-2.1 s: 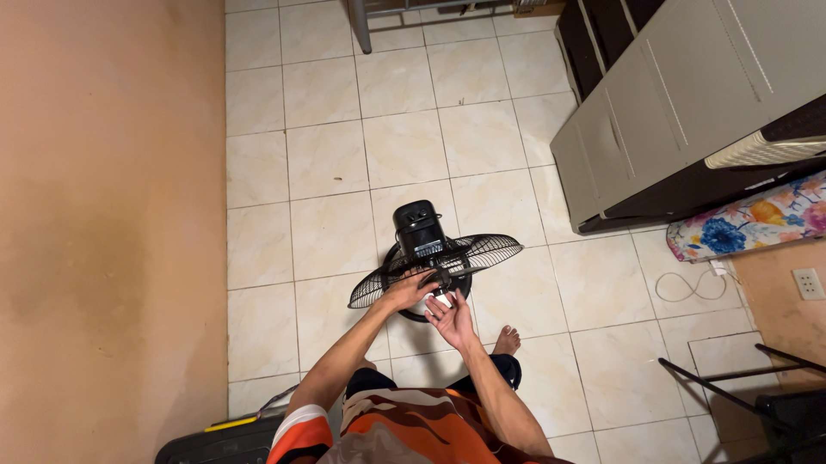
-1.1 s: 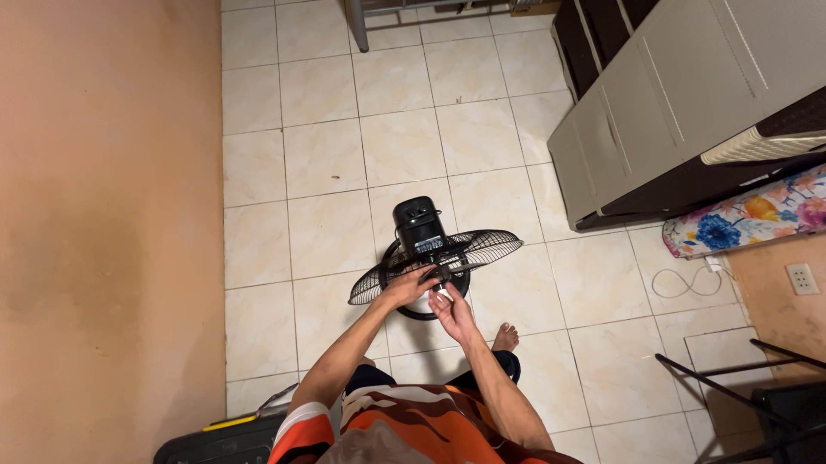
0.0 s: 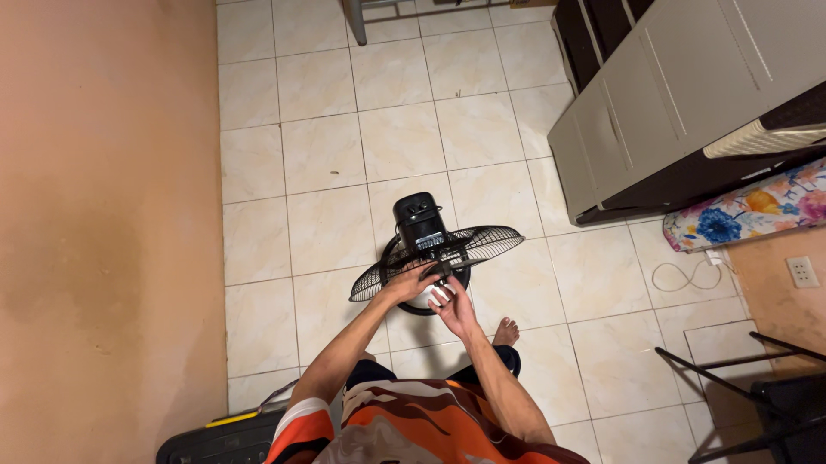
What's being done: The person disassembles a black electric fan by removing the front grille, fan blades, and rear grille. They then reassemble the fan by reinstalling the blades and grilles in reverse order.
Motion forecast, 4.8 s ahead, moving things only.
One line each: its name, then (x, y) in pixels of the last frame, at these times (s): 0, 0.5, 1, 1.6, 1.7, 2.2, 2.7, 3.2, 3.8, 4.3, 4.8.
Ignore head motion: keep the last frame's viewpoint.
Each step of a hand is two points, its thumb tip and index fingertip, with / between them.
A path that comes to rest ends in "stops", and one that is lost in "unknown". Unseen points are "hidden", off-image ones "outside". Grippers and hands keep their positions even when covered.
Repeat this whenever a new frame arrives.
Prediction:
left hand: (438, 279)/(436, 263) (438, 278)/(436, 262) (438, 278)/(436, 263) (430, 280)/(434, 268) (429, 282)/(433, 270) (433, 280)/(429, 267) (414, 296)/(410, 284) (595, 376)/(595, 373) outside outside outside
right hand: (451, 276)/(445, 273) (451, 277)/(445, 273) (444, 277)/(445, 269) (428, 282)/(424, 293) (428, 284)/(423, 295) (426, 294)/(433, 297) (438, 291)/(441, 291) (617, 397)/(614, 388) outside outside outside

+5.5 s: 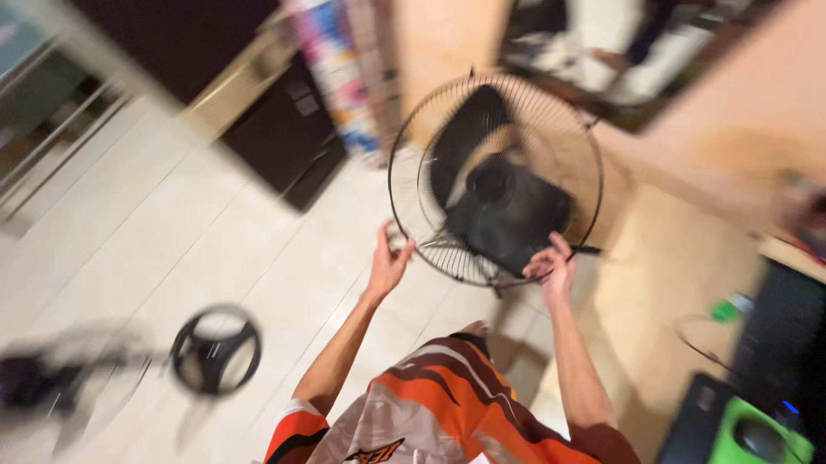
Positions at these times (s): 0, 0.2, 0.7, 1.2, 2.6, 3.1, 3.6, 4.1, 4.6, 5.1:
black wire front fan grille: (493, 180) (390, 164) (161, 373) outside outside outside outside stops
left hand: (412, 245)/(393, 221) (319, 317)/(292, 287) outside outside outside outside outside outside stops
right hand: (550, 249)/(549, 232) (474, 221)/(461, 208) (172, 292)/(209, 301) outside outside outside outside outside outside outside

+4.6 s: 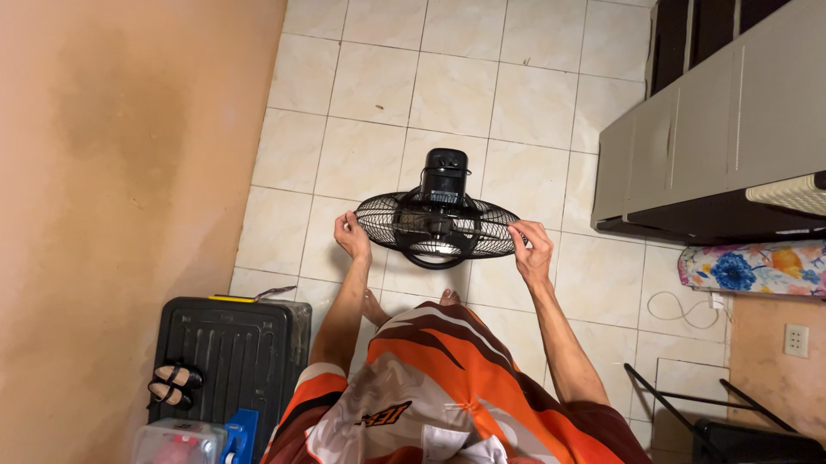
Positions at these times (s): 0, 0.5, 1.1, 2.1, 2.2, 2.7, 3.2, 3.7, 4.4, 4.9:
left hand: (348, 209)/(351, 211) (349, 209)/(348, 209) (351, 208)/(351, 208) (350, 210)/(357, 212) (350, 209)/(357, 212) (349, 212)/(357, 213) (355, 215)/(359, 211) (357, 215)/(362, 214) (350, 215)/(368, 222) (354, 215)/(371, 224)
right hand: (511, 229)/(513, 224) (511, 230)/(513, 226) (510, 233)/(512, 227) (513, 234)/(513, 228) (513, 235)/(513, 229) (389, 217)/(393, 201) (367, 220)/(371, 213) (369, 222)/(371, 218) stops

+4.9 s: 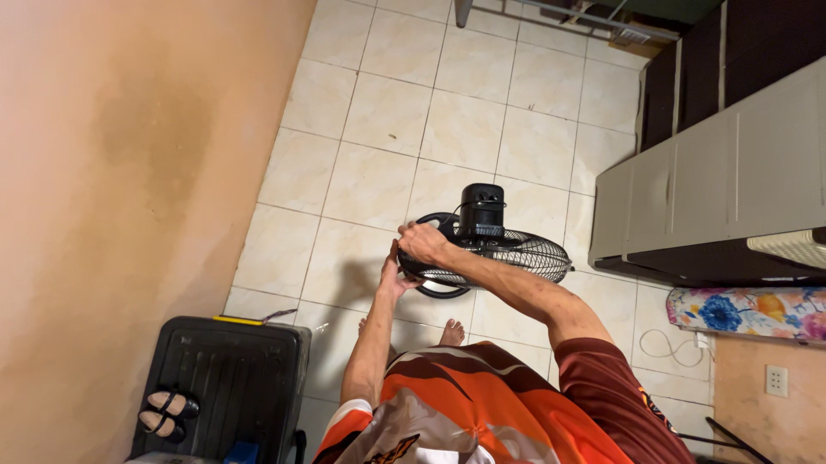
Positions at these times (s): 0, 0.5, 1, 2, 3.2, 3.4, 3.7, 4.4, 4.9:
black wire front fan grille: (481, 268) (488, 271) (480, 275) (480, 269) (477, 271) (476, 272) (471, 277) (471, 277) (454, 281)
left hand: (394, 236)/(404, 246) (412, 219)/(404, 207) (531, 288)/(555, 262) (519, 285)/(555, 258) (518, 286)/(552, 257) (527, 284)/(560, 263) (529, 338)/(532, 325) (387, 271)/(395, 267) (392, 264)/(399, 262)
right hand: (409, 246)/(413, 243) (444, 228)/(447, 208) (561, 255)/(566, 247) (544, 275)/(562, 262) (549, 277)/(559, 261) (553, 279)/(557, 264) (535, 294)/(538, 287) (468, 288)/(457, 284) (477, 274)/(466, 264)

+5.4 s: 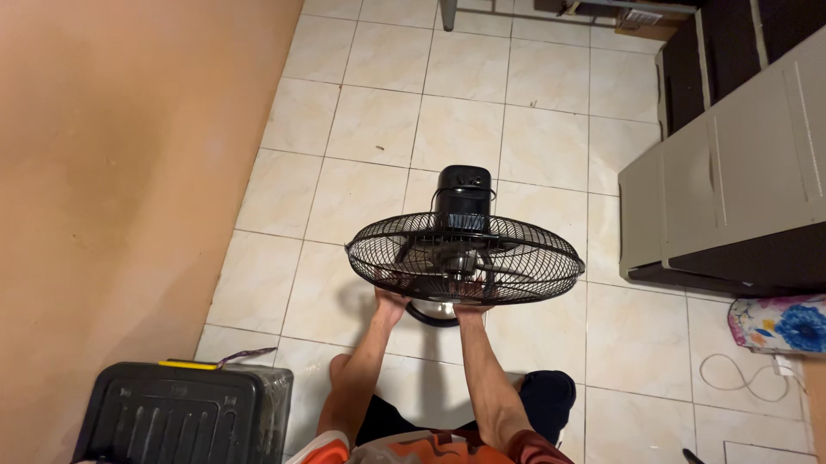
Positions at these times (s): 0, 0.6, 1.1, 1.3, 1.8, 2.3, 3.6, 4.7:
black wire front fan grille: (463, 273) (470, 277) (469, 280) (467, 274) (462, 273) (466, 281) (444, 297) (433, 290)
left hand: (385, 266)/(400, 264) (375, 262)/(400, 254) (339, 254)/(368, 253) (349, 247)/(372, 243) (345, 243)/(367, 239) (343, 251)/(358, 247) (297, 463)/(309, 447) (306, 279)/(316, 259)
right hand: (498, 277)/(481, 266) (511, 271)/(498, 269) (546, 261)/(512, 272) (536, 252)/(511, 255) (532, 257)/(508, 260) (542, 269)/(523, 271) outside (308, 270)/(312, 257)

